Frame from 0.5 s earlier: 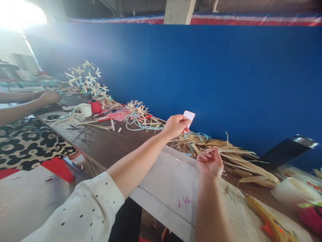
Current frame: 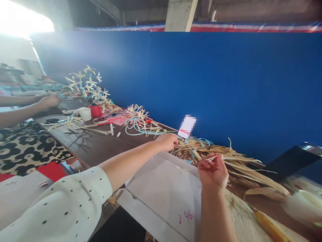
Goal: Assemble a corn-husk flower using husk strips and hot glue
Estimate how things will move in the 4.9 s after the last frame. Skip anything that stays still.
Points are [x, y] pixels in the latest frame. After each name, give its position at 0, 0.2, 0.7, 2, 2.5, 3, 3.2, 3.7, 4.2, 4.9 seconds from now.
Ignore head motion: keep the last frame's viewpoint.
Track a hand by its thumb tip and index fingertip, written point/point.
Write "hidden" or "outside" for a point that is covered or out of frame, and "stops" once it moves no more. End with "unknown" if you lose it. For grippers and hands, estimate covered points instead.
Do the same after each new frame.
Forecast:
small bunch of thin corn-husk strips: [211, 159] [210, 158] [207, 158] [203, 155] [201, 153] [198, 153] stops
left hand: [177, 146]/[177, 147] [179, 150]/[181, 152] [185, 154]/[184, 153] [185, 142]/[186, 140] [198, 151]/[200, 150] [195, 155]/[197, 154] [194, 154]/[196, 154] [194, 154]/[196, 155] [193, 154]/[194, 156] [194, 154]/[194, 157]
right hand: [218, 157]/[219, 156] [217, 156]/[217, 156] [214, 154]/[213, 155] [209, 153]/[209, 153] [209, 152]/[208, 153] [205, 152]/[203, 152] [204, 152]/[201, 151] [202, 151]/[199, 151] stops

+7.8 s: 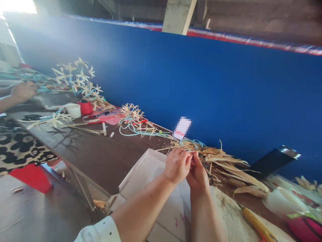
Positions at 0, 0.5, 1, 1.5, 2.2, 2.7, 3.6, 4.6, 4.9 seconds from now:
small bunch of thin corn-husk strips: [192, 153] [195, 157] [198, 157] [198, 159] [197, 158] [190, 157] stops
left hand: [189, 156]/[190, 158] [190, 155]/[191, 156] [195, 160]/[195, 162] [196, 161]/[195, 165] [194, 157]/[193, 162] [190, 149]/[189, 156] [193, 159]/[189, 160] stops
right hand: [196, 152]/[192, 153] [203, 154]/[201, 155] [204, 153]/[200, 154] [204, 154]/[201, 155] [204, 153]/[201, 156] [193, 153]/[192, 155] [193, 153]/[192, 155] [194, 152]/[192, 152] [194, 152]/[192, 152]

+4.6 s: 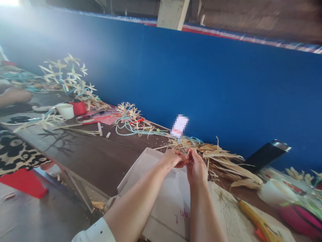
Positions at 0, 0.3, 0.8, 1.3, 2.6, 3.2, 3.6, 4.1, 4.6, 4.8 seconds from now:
left hand: [192, 158]/[188, 159] [192, 157]/[188, 159] [187, 157]/[186, 160] [187, 157]/[187, 159] [188, 158]/[188, 160] [187, 154]/[186, 158] [186, 152]/[185, 157] [188, 154]/[186, 158] [188, 156]/[185, 157] [187, 157]/[184, 157]

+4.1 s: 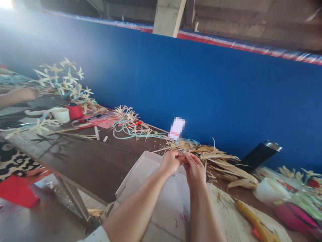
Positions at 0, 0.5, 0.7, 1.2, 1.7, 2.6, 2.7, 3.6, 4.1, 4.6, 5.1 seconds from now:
right hand: [187, 153]/[188, 153] [185, 153]/[186, 153] [184, 153]/[186, 153] [188, 153]/[188, 154] [191, 152]/[190, 153] [193, 152]/[191, 152] [193, 152]/[191, 153] [192, 152]/[190, 152] [192, 153]/[190, 152] [192, 152]/[189, 151] [189, 153]/[189, 151]

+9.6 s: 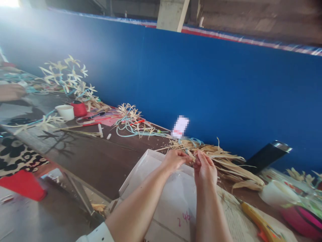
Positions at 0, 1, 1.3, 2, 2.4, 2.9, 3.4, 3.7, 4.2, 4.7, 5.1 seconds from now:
left hand: [193, 158]/[189, 159] [193, 159]/[188, 159] [190, 154]/[189, 158] [189, 155]/[189, 157] [187, 154]/[187, 157] [186, 151]/[187, 151] [191, 155]/[189, 156] [192, 157]/[188, 157] [189, 155]/[188, 156] [188, 155]/[188, 156] [193, 163]/[189, 153]

